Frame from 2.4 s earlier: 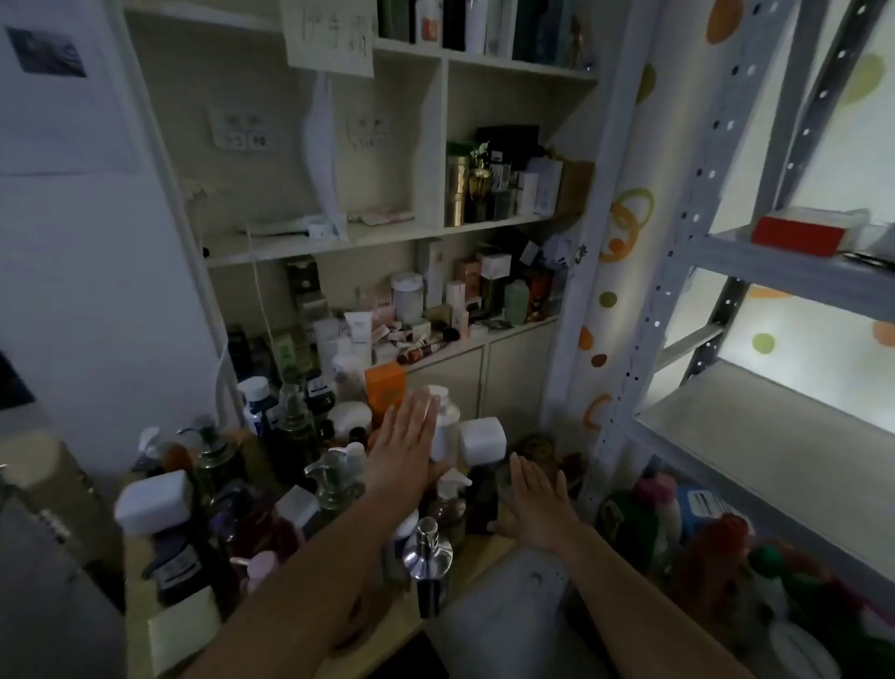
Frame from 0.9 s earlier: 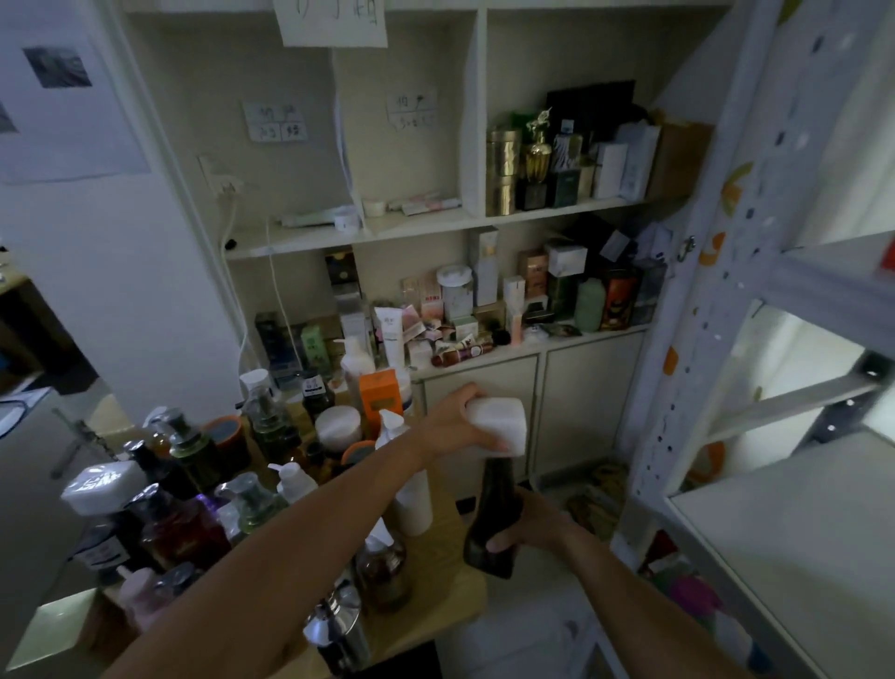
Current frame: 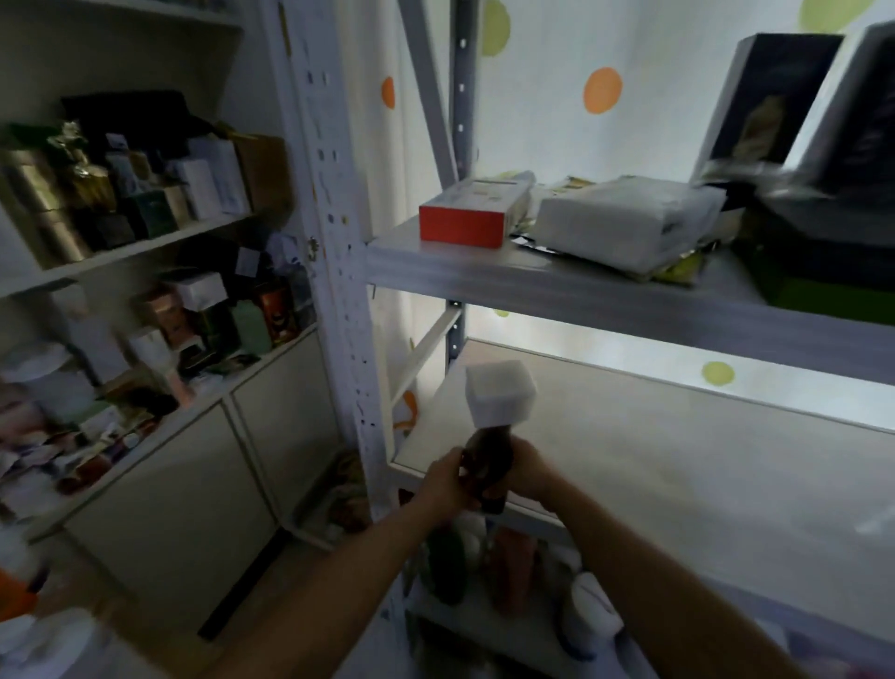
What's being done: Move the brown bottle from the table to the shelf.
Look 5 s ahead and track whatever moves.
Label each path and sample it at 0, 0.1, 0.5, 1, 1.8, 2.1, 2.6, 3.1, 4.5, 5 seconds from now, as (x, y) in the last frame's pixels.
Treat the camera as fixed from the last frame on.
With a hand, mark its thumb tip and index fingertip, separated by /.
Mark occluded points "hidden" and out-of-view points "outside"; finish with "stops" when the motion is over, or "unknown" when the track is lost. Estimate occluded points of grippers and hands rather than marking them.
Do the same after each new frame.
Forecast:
tall brown bottle with white foam cap: (492, 437) (500, 434) (499, 419) (496, 396) (495, 368) (495, 360) (494, 351) (500, 340) stops
left hand: (487, 495)/(470, 456) (493, 486)/(479, 452) (502, 467)/(471, 448) (481, 440)/(489, 434) (485, 428)/(477, 390) (481, 422)/(476, 380) (481, 418)/(476, 371) (478, 487)/(467, 424) outside outside
right hand: (483, 473)/(488, 450) (492, 471)/(501, 442) (499, 474)/(527, 446) (509, 450)/(505, 434) (514, 391)/(502, 401) (512, 383)/(504, 391) (505, 373)/(501, 376) (472, 471)/(487, 416) outside outside

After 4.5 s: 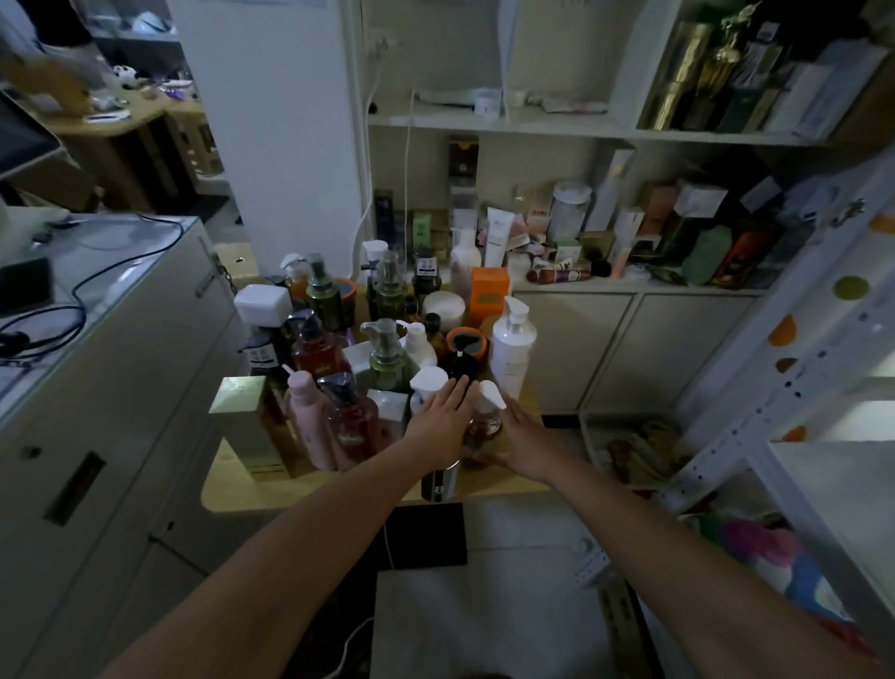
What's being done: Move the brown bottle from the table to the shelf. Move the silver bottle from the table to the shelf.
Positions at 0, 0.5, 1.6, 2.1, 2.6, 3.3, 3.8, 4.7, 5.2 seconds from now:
round brown bottle with white pump: (484, 420) (489, 418) (731, 441) outside outside outside outside stops
shiny silver pump bottle: (439, 480) (439, 480) (439, 480) (439, 480) (439, 480) (439, 480) (439, 480) (439, 480) (440, 460)
left hand: (471, 445)/(473, 376) (486, 397)/(497, 378) (676, 463)/(696, 424) outside (894, 523)/outside outside (760, 473)/(780, 417) (424, 481)/(424, 437) (435, 483)/(419, 450)
right hand: (465, 455)/(491, 383) (477, 448)/(485, 392) (689, 462)/(728, 436) (889, 512)/outside outside outside (739, 491)/(802, 461) (463, 512)/(485, 447) (441, 489)/(450, 441)

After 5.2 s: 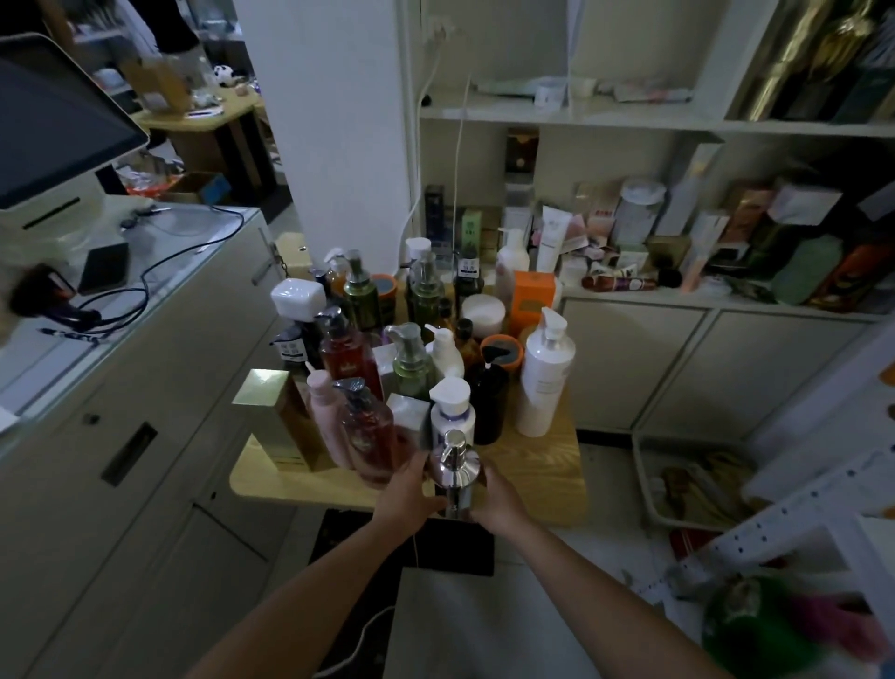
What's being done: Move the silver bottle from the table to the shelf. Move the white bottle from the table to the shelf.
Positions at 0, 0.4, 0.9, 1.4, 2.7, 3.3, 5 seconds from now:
shiny silver pump bottle: (454, 476) (472, 488) (806, 591) outside outside stops
white pump bottle with blue label: (452, 410) (452, 410) (452, 410) (452, 410) (452, 410) (454, 422) outside
left hand: (447, 500)/(435, 463) (469, 503)/(463, 469) (812, 611)/(804, 555) outside (706, 474)/(706, 413) (449, 418)/(417, 371) outside
right hand: (452, 508)/(469, 456) (458, 510)/(483, 472) (757, 592)/(808, 587) outside (675, 548)/(721, 506) (455, 437)/(473, 388) outside

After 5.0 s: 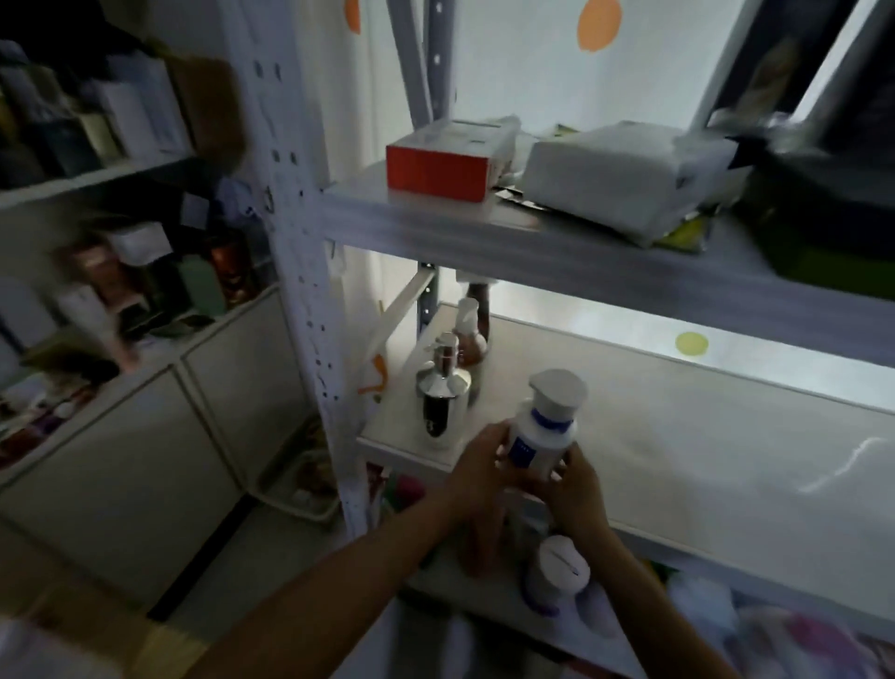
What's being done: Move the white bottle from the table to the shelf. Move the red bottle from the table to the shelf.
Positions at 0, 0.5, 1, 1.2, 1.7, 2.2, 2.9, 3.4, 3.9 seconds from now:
white pump bottle with blue label: (543, 427) (534, 417) (537, 363) (541, 354) (547, 352) (553, 343) stops
left hand: (542, 470)/(521, 432) (524, 456)/(511, 413) (526, 407)/(515, 369) (526, 400)/(513, 354) (544, 403)/(521, 357) outside/(224, 654) outside outside outside

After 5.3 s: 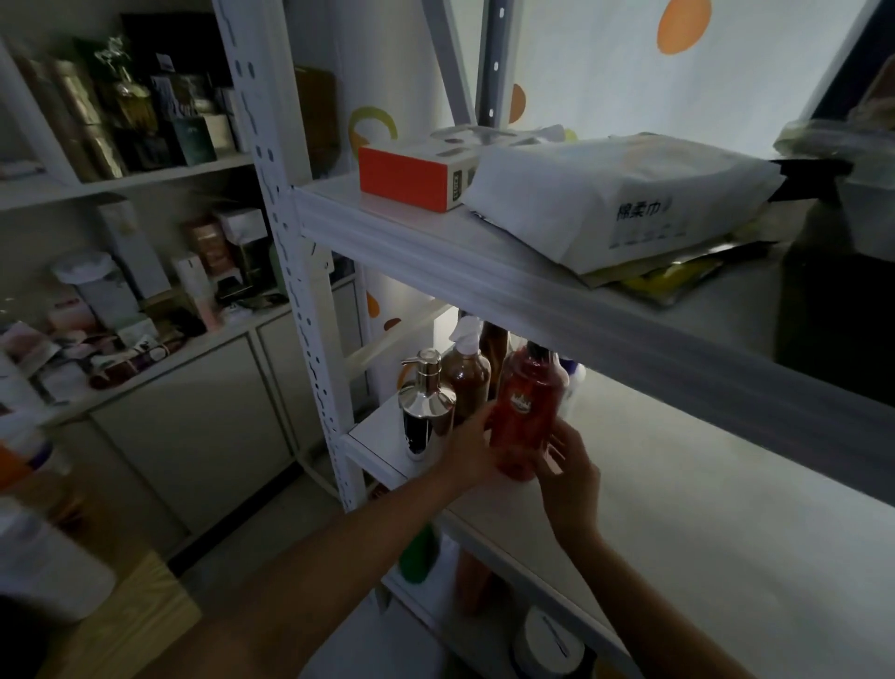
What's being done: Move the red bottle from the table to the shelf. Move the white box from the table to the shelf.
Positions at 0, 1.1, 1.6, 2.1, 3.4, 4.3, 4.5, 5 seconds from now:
red bottle with black pump: (526, 409) (530, 389) stops
small white box: outside outside outside outside (269, 585) (496, 457) (496, 458) (494, 472)
left hand: (525, 447)/(508, 406) (283, 560)/(233, 503) outside outside (238, 654)/(242, 583) (478, 489)/(481, 449) (486, 494)/(479, 446) (317, 571)/(289, 505)
right hand: (526, 452)/(543, 418) (290, 640)/(320, 528) outside outside (241, 676)/(280, 589) (494, 503)/(521, 470) (491, 505)/(522, 467) (337, 668)/(376, 566)

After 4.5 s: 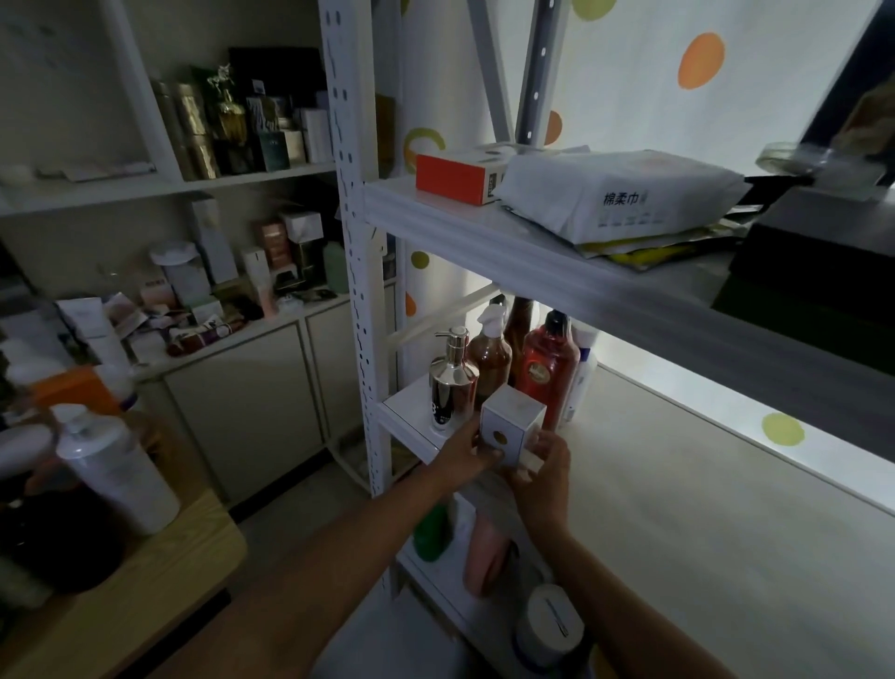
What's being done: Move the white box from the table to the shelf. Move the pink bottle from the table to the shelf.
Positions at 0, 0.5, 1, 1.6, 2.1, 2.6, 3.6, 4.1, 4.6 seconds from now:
pink pump bottle: outside outside outside outside outside outside (509, 529) (628, 489) (640, 427)
left hand: (499, 455)/(496, 416) (352, 498)/(333, 444) outside outside outside outside (469, 616)/(463, 546) (624, 550)/(590, 503) (610, 470)/(608, 443)
right hand: (502, 468)/(533, 438) (363, 574)/(401, 500) outside outside outside outside (453, 614)/(469, 573) (605, 536)/(623, 516) (624, 473)/(639, 448)

